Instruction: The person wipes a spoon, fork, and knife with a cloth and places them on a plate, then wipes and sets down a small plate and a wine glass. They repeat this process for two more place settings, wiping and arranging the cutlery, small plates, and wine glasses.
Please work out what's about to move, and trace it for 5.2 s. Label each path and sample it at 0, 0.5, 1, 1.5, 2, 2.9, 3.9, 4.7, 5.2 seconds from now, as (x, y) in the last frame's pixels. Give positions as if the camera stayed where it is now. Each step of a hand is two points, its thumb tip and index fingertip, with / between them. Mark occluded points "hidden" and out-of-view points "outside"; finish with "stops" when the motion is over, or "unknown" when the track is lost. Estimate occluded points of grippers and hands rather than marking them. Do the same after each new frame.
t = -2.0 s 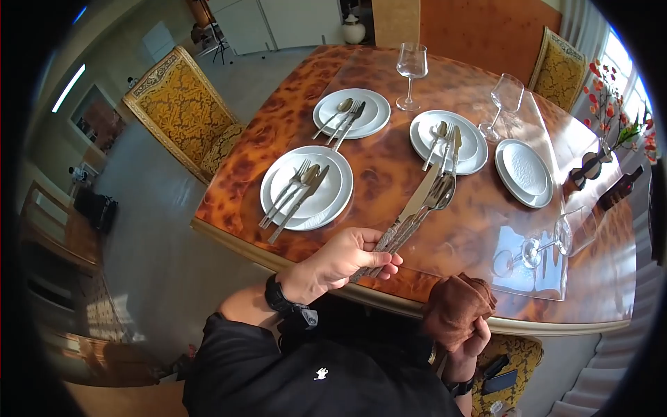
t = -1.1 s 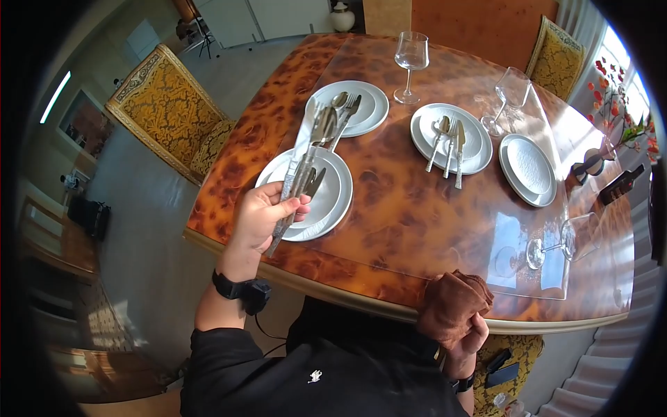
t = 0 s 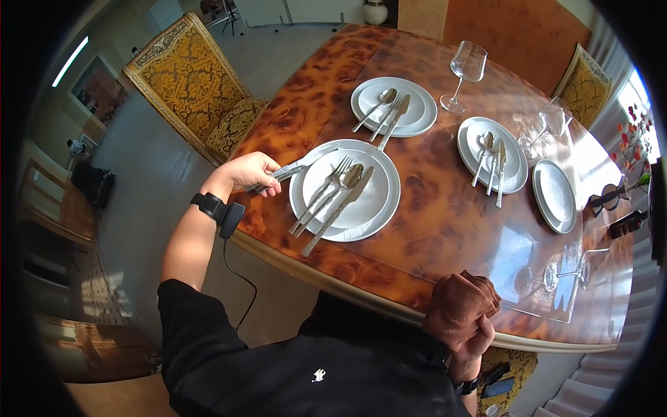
brown cloth: (461, 308) (461, 309) (461, 310) (475, 318) (515, 347) (513, 339) (444, 293) (562, 213) (550, 177)
silver table knife: (290, 170) (302, 165) stops
small white plate: (555, 193) (555, 193) (555, 193) (555, 193) (558, 195) (549, 228) (464, 282) (436, 262) (442, 258)
left hand: (278, 183)/(283, 184) (293, 176)/(291, 182) (295, 171)/(291, 174) (496, 164)/(492, 170) (552, 192)/(545, 189) (547, 225)/(546, 231) (402, 258)/(461, 272) (390, 234)/(433, 237) (397, 224)/(436, 230)
right hand: (485, 316)/(472, 295) (484, 318)/(472, 296) (485, 320)/(472, 297) (499, 324)/(481, 299) (527, 357)/(524, 333) (528, 347)/(521, 326) (420, 350)/(422, 313) (575, 210)/(569, 200) (537, 186)/(536, 175)

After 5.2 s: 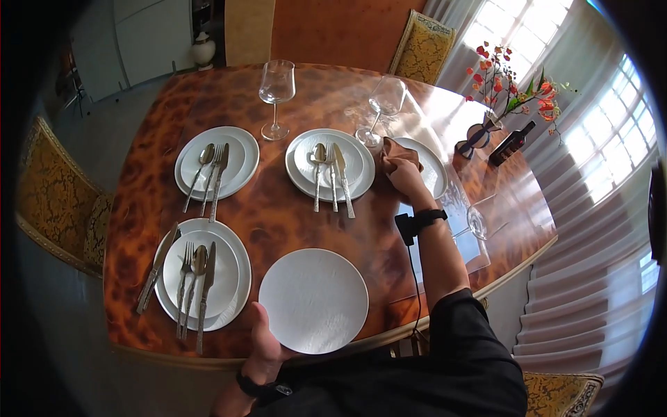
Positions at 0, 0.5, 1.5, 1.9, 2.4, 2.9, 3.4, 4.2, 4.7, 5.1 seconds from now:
brown cloth: (401, 155) (430, 146) (402, 153) (425, 240) (448, 335) (452, 332) (447, 331) (410, 344) (363, 355) (360, 359)
small white plate: (314, 301) (303, 294) (310, 316) (372, 270) (443, 159) (420, 162) (417, 164) stops
left hand: (250, 300)/(294, 280) (240, 294)/(277, 276) (265, 335)/(277, 305) (334, 327)/(328, 277) (433, 162)/(435, 154) (412, 161)/(414, 156) (410, 161)/(402, 160) (449, 204)/(447, 181) (144, 289)/(141, 277) (161, 280)/(157, 278)
right hand: (390, 171)/(385, 160) (408, 151)/(414, 147) (410, 154)/(405, 151) (448, 245)/(431, 227) (472, 333)/(453, 316) (475, 333)/(457, 315) (470, 333)/(453, 315) (444, 341)/(416, 321) (396, 352)/(369, 333) (392, 360)/(366, 336)

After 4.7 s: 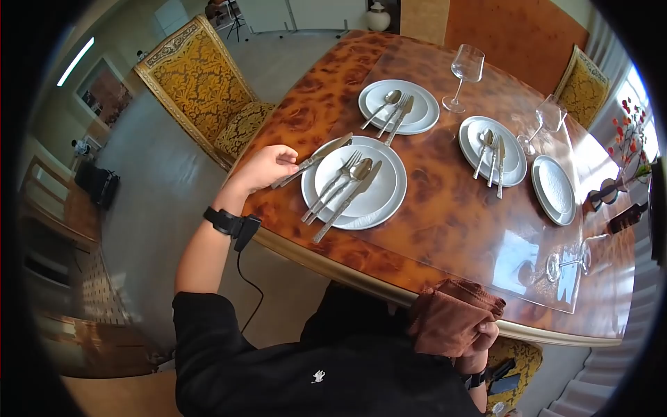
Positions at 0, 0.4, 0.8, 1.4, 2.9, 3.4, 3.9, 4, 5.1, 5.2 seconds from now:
brown cloth: (453, 317) (450, 318) (450, 315) (447, 311) (517, 346) (509, 344) (505, 347) stops
silver table knife: (311, 161) (313, 159) (306, 162) (282, 136) (550, 204) (544, 208) (544, 205) (544, 206) (540, 185) (540, 180)
silver spoon: hidden (313, 157) (311, 155) (321, 134) (600, 224) (596, 221) (595, 222) (596, 221) (601, 224) (601, 224)
left hand: (298, 166)/(297, 157) (311, 171)/(306, 169) (308, 172)/(300, 176) (285, 141)/(284, 146) (556, 204)/(552, 200) (548, 204)/(546, 203) (547, 201)/(546, 203) (546, 201)/(546, 203) (542, 182)/(538, 183) (543, 174)/(537, 178)
right hand: (481, 328)/(470, 299) (475, 332)/(468, 300) (474, 328)/(467, 298) (475, 322)/(465, 294) (528, 359)/(526, 332) (520, 357)/(518, 333) (516, 357)/(514, 335) stops

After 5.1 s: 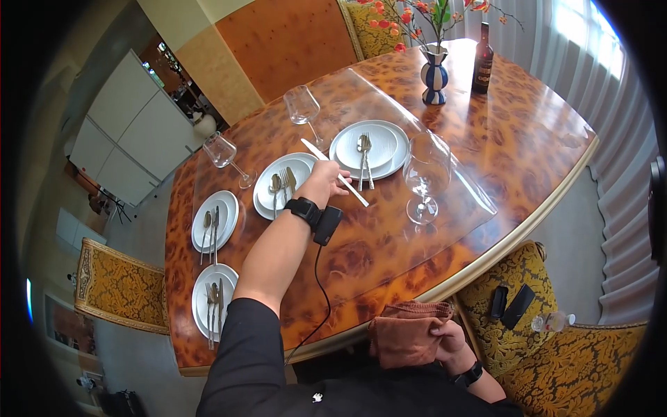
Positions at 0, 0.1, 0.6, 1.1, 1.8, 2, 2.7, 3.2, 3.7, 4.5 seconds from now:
silver table knife: (335, 172) (327, 171) (331, 164) (345, 160) (352, 155) stops
silver fork: (368, 163) (368, 163) (368, 163) (368, 163) (368, 163) (368, 163) (368, 163) (368, 154) (371, 150) (376, 152)
left hand: (337, 166)/(340, 167) (328, 162)/(333, 166) (333, 163)/(337, 165) (345, 164)/(350, 166) (356, 166)/(353, 169) (360, 168)/(356, 169) (363, 192)/(371, 178) (361, 185)/(365, 170) (368, 168)/(368, 166) (380, 180)/(380, 182)

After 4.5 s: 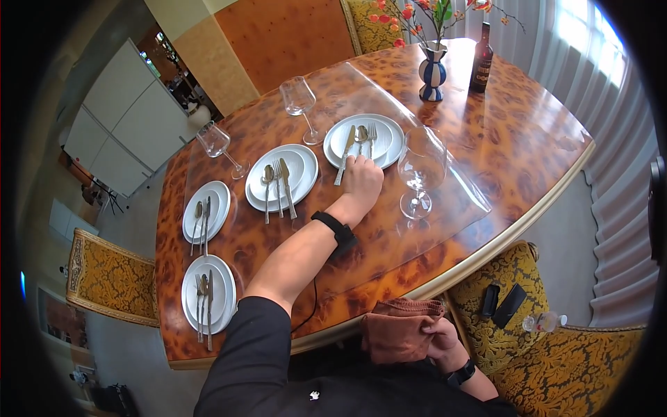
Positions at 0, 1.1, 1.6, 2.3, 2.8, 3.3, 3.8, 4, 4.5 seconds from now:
brown cloth: (399, 332) (432, 315) (409, 270) (305, 326) (291, 317) (290, 301) (305, 270) (312, 262) (329, 254)
clear wine glass: (420, 170) (421, 163) (410, 236) (295, 291) (309, 271) (304, 264) (312, 293) (314, 289) (323, 299)
left hand: (374, 173)/(374, 176) (446, 184)/(398, 147) (419, 285)/(383, 221) (250, 335)/(244, 266) (271, 329)/(261, 325) (295, 328)/(283, 309) (298, 339)/(298, 329) (302, 334)/(304, 321) (314, 336)/(327, 330)
right hand: (426, 329)/(404, 311) (457, 318)/(440, 297) (413, 285)/(409, 261) (308, 334)/(307, 326) (298, 314)/(298, 306) (308, 309)/(298, 292) (343, 271)/(314, 266) (351, 264)/(323, 258) (371, 253)/(343, 246)

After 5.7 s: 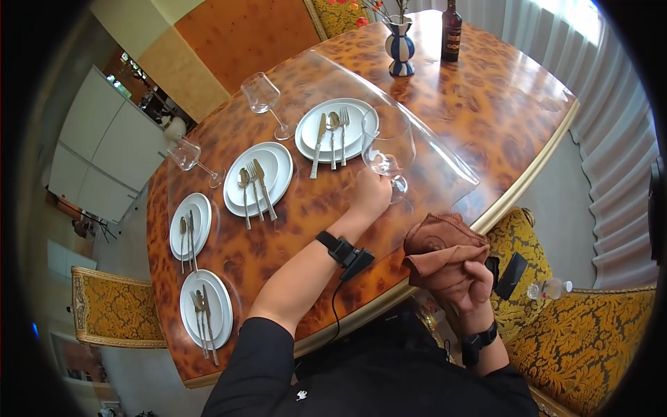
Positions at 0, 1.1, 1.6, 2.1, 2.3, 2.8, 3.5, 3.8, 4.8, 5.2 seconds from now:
brown cloth: (445, 255) (447, 260) (370, 278) (257, 313) (240, 345) (255, 339) (256, 314) (256, 312) (268, 287) (281, 279)
clear wine glass: (264, 100) (262, 95) (196, 100) (236, 271) (231, 276) (231, 288) (265, 253) (260, 265) (292, 300) (280, 293)
left hand: (388, 171)/(391, 164) (270, 85)/(242, 89) (202, 100)/(174, 87) (217, 304)/(198, 241) (169, 307)/(191, 252) (189, 335)/(202, 267) (274, 343)/(264, 331) (280, 333)/(258, 313) (277, 344)/(288, 341) (275, 338)/(281, 331)
right hand: (468, 262)/(451, 242) (479, 262)/(459, 245) (398, 273)/(381, 253) (266, 324)/(250, 309) (254, 353)/(235, 332) (264, 347)/(251, 330) (263, 316)/(255, 306) (269, 302)/(257, 296) (298, 266)/(271, 275) (301, 258)/(278, 258)

